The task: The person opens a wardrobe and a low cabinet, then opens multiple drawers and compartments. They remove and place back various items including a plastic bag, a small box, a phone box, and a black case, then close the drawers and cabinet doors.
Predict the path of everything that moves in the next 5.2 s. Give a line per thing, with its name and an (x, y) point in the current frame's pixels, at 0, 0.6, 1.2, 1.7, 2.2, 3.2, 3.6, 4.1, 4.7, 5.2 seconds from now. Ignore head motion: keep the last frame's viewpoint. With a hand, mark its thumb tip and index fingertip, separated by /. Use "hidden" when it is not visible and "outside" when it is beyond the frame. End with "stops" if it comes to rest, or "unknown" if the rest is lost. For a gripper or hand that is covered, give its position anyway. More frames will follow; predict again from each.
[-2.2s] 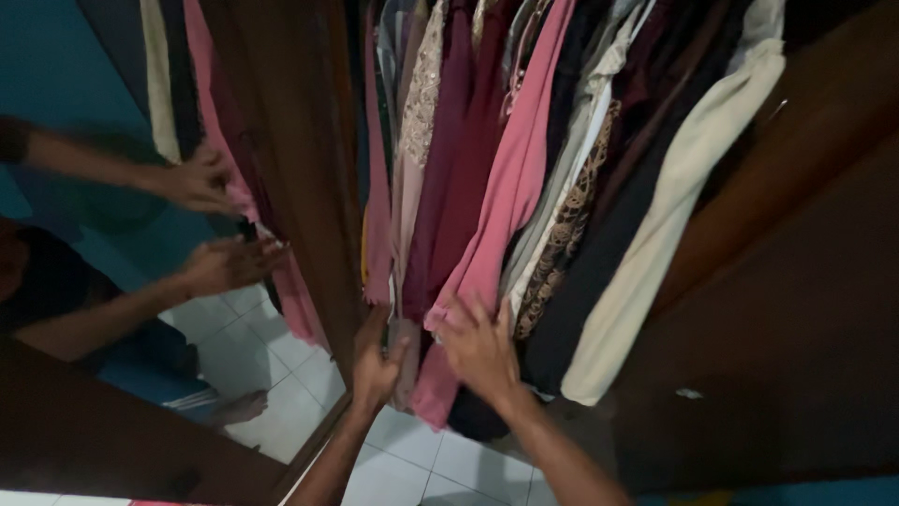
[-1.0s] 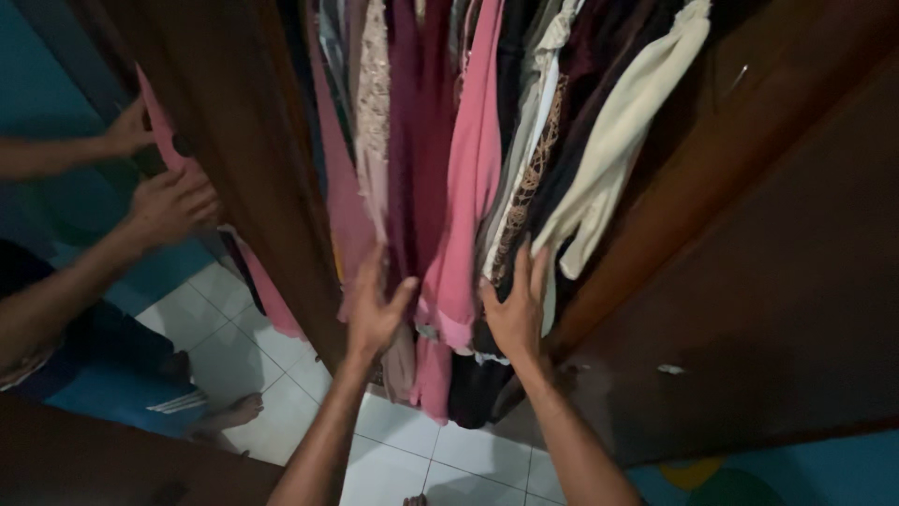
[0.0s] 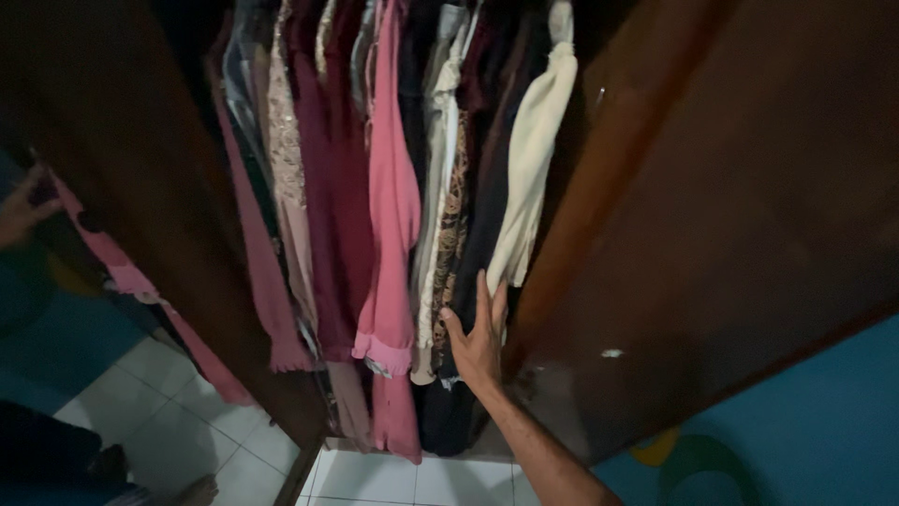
wooden wardrobe door with inner mirror: (126, 295) (145, 289) (322, 177) (373, 185) (386, 198) (388, 217) stops
bunch of hanging clothes: (393, 204) (383, 206) (488, 208) hidden hidden hidden hidden hidden hidden hidden
left hand: (361, 320)/(342, 284) (373, 337)/(360, 302) (419, 408)/(402, 377) (493, 326)/(486, 280) (458, 353)/(456, 330) (447, 379)/(445, 383) (447, 381)/(443, 384) (442, 382)/(450, 387) (441, 381)/(447, 391) (456, 388)/(454, 390)
right hand: (445, 311)/(484, 273) (453, 302)/(475, 279) (509, 309)/(521, 278) (505, 254)/(532, 211) (512, 236)/(557, 177) (521, 231)/(553, 175) (513, 227)/(549, 171) (515, 231)/(548, 174) (507, 226)/(537, 167) (432, 359)/(455, 319)

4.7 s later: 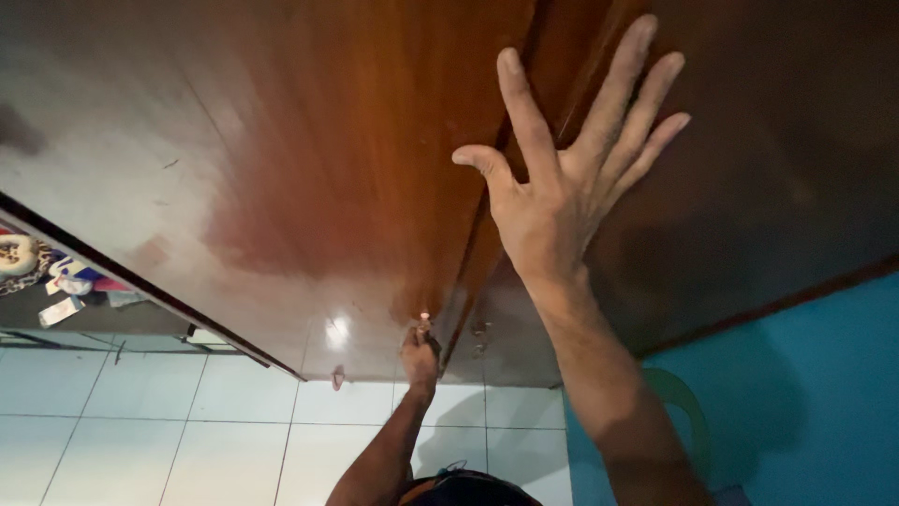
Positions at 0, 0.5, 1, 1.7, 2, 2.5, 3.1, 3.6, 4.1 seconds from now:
wooden wardrobe door with inner mirror: (302, 162) (313, 156) (307, 160) (279, 129) (279, 129) outside hidden hidden (399, 122)
left hand: (423, 323)/(432, 331) (440, 327)/(438, 327) (439, 338)/(441, 336) (415, 303)/(408, 302) (387, 214)/(390, 178) unknown
right hand: (470, 163)/(504, 73) (406, 326)/(425, 275) (419, 348)/(429, 301) (462, 158)/(457, 123) (491, 68)/outside unknown

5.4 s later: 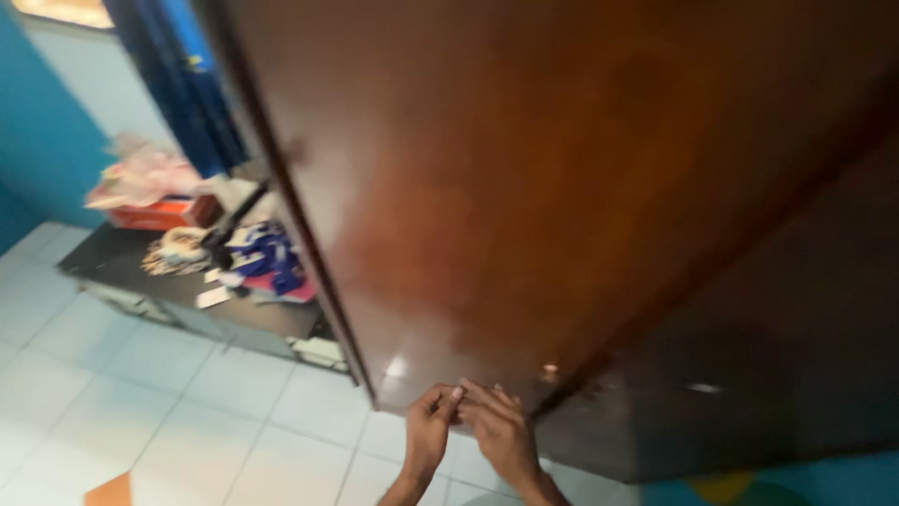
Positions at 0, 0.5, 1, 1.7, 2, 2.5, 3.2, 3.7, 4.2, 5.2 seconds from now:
cream cabinet door: (320, 349) (320, 349) (320, 349) (320, 349) (320, 349) (320, 349) (320, 349) (320, 349) (320, 349) (347, 372)
left hand: (458, 390)/(465, 394) (333, 382)/(342, 392) (272, 324)/(278, 328) (239, 307)/(242, 310) (207, 317)/(212, 307) (223, 318)/(223, 295) (236, 283)/(238, 278) (218, 280)/(213, 268) (221, 277)/(213, 266) (212, 280)/(195, 272)
right hand: (467, 413)/(464, 407) (348, 365)/(342, 347) (284, 310)/(279, 293) (282, 309)/(288, 301) (247, 317)/(258, 307) (258, 316)/(270, 298) (296, 300)/(287, 289) (284, 308)/(276, 298) (297, 343)/(299, 340) (332, 402)/(330, 399)

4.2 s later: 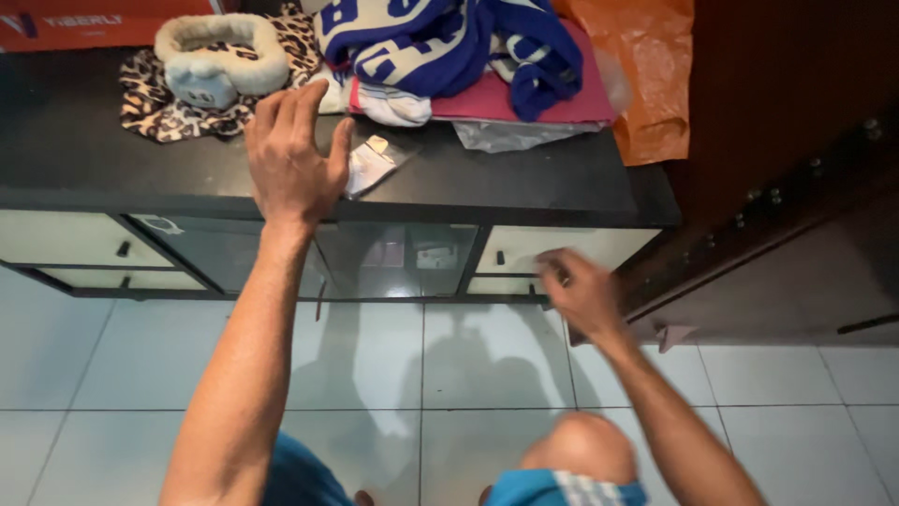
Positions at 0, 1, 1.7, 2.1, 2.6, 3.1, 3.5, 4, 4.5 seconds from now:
cream cabinet door: (555, 249) (617, 305) (664, 305) (671, 306) stops
plastic bag of white papers: hidden (535, 236) (558, 225) (549, 229) (544, 253) (540, 281) (543, 298) (552, 329) (556, 266)
left hand: (346, 122)/(319, 82) (310, 143)/(276, 103) (526, 243)/(530, 216) (526, 246)/(532, 239) (535, 306)/(534, 300) (488, 291)/(486, 277) (494, 325)/(485, 300) (507, 349)/(506, 317) (510, 318)/(500, 285)
right hand: (546, 266)/(543, 258) (613, 369)/(593, 365) (696, 380)/(683, 369) (711, 402)/(697, 399) (565, 306)/(554, 298) (551, 321)/(556, 312) (553, 356)/(554, 345) (542, 397)/(535, 388) (569, 285)/(576, 270)

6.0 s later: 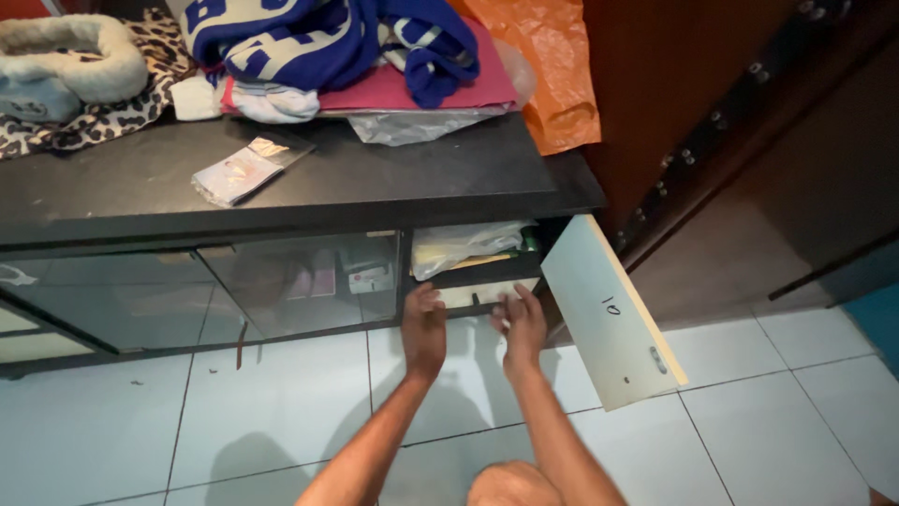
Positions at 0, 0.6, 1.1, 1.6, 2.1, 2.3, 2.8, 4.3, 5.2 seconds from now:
cream cabinet door: (611, 309) (609, 310) (552, 300) (506, 242) (492, 245) (488, 239) stops
cream drawer: (475, 295) (475, 295) (475, 295) (475, 295) (475, 295) (475, 295) (476, 287) (493, 346) (493, 361)
left hand: (442, 301)/(431, 283) (464, 286)/(434, 239) (452, 289)/(444, 250) (418, 274)/(409, 235) (422, 275)/(406, 233) (413, 280)/(410, 234) (400, 286)/(417, 240) (422, 356)/(400, 343) (428, 365)/(406, 347)
right hand: (512, 300)/(516, 289) (693, 414)/(685, 381) (537, 364)/(546, 340) (438, 285)/(439, 237) (435, 288)/(438, 234) (465, 280)/(446, 242) (475, 302)/(475, 301) (492, 389)/(493, 395) (521, 314)/(508, 288)

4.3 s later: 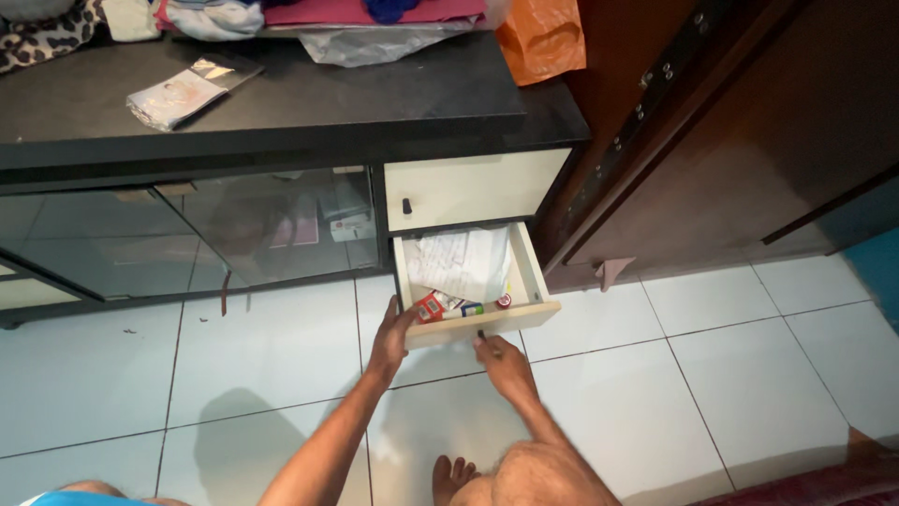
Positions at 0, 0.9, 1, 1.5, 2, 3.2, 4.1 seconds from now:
cream drawer: (473, 292) (470, 306) (470, 308) (469, 296) (467, 321) stops
folded white paper: (459, 263) (461, 258) (460, 265) (449, 252) (459, 253) (484, 294) (491, 239)
left hand: (412, 307)/(391, 296) (416, 316)/(397, 300) (417, 316)/(399, 299) (417, 314)/(395, 300) (417, 310)/(386, 275) (447, 251)/(462, 249) (467, 263)/(449, 255)
right hand: (481, 341)/(483, 347) (514, 269)/(501, 242) (513, 275)/(497, 249) (476, 261)/(488, 227) (495, 264)/(512, 252) (521, 296)/(511, 281) (515, 266)/(517, 255)

